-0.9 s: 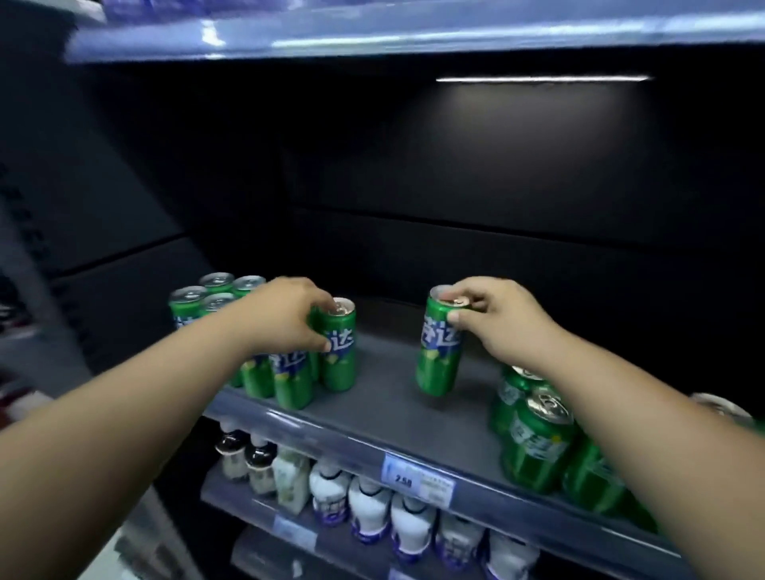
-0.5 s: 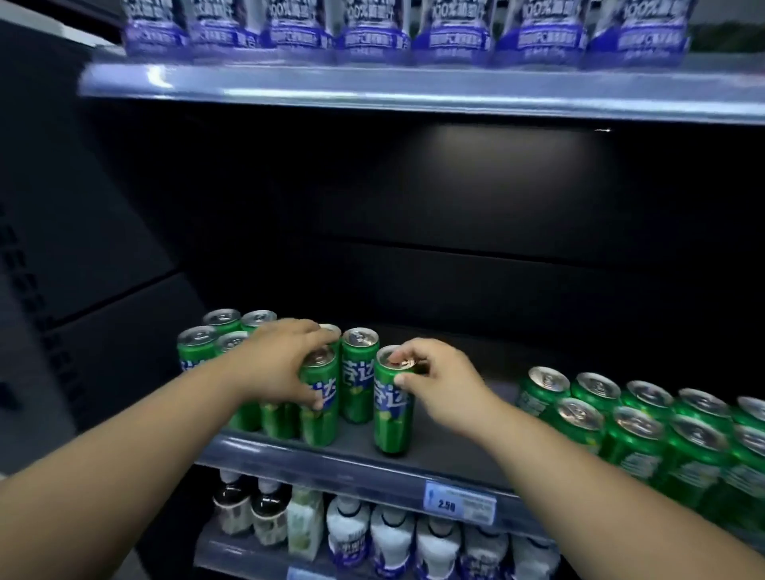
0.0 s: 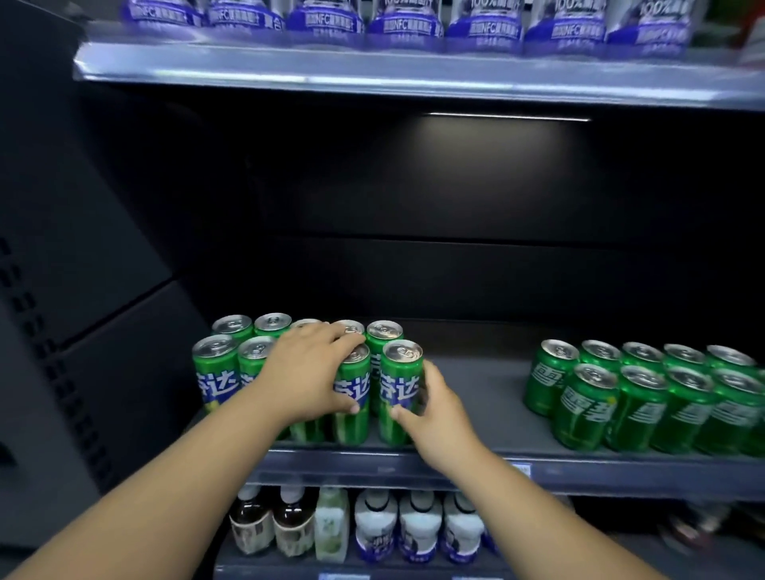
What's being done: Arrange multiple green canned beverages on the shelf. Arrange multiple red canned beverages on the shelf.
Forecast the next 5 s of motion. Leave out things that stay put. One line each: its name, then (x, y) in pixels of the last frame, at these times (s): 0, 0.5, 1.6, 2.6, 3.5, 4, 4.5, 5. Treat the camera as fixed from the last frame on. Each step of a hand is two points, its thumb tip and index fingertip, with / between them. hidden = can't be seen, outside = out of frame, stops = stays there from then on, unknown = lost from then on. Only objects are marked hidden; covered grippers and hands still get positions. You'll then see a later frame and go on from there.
slim green Fanta can: (400, 392) (384, 388) (382, 397) (510, 479) hidden hidden hidden hidden
left hand: (366, 408)/(365, 330) (365, 407)/(363, 323) (373, 396)/(360, 321) outside outside outside outside outside
right hand: (390, 411)/(405, 358) (378, 408)/(398, 368) (386, 430)/(397, 377) outside outside outside outside outside

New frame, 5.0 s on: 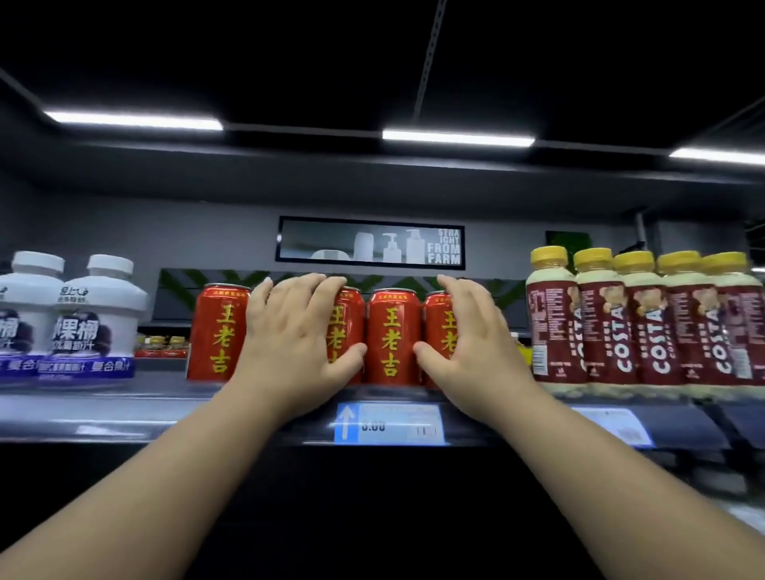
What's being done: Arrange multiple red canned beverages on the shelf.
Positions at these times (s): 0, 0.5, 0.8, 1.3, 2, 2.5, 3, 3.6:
left hand: (366, 342)/(339, 281) (359, 341)/(343, 278) (342, 344)/(319, 272) (291, 319)/(279, 277) (301, 289)/(275, 287) (249, 344)/(212, 265) (226, 342)/(206, 262) (252, 359)/(235, 272)
right hand: (413, 338)/(441, 269) (429, 335)/(462, 269) (415, 341)/(451, 266) (331, 353)/(355, 281) (323, 350)/(358, 284) (319, 364)/(348, 291) (318, 368)/(349, 291) (347, 380)/(388, 306)

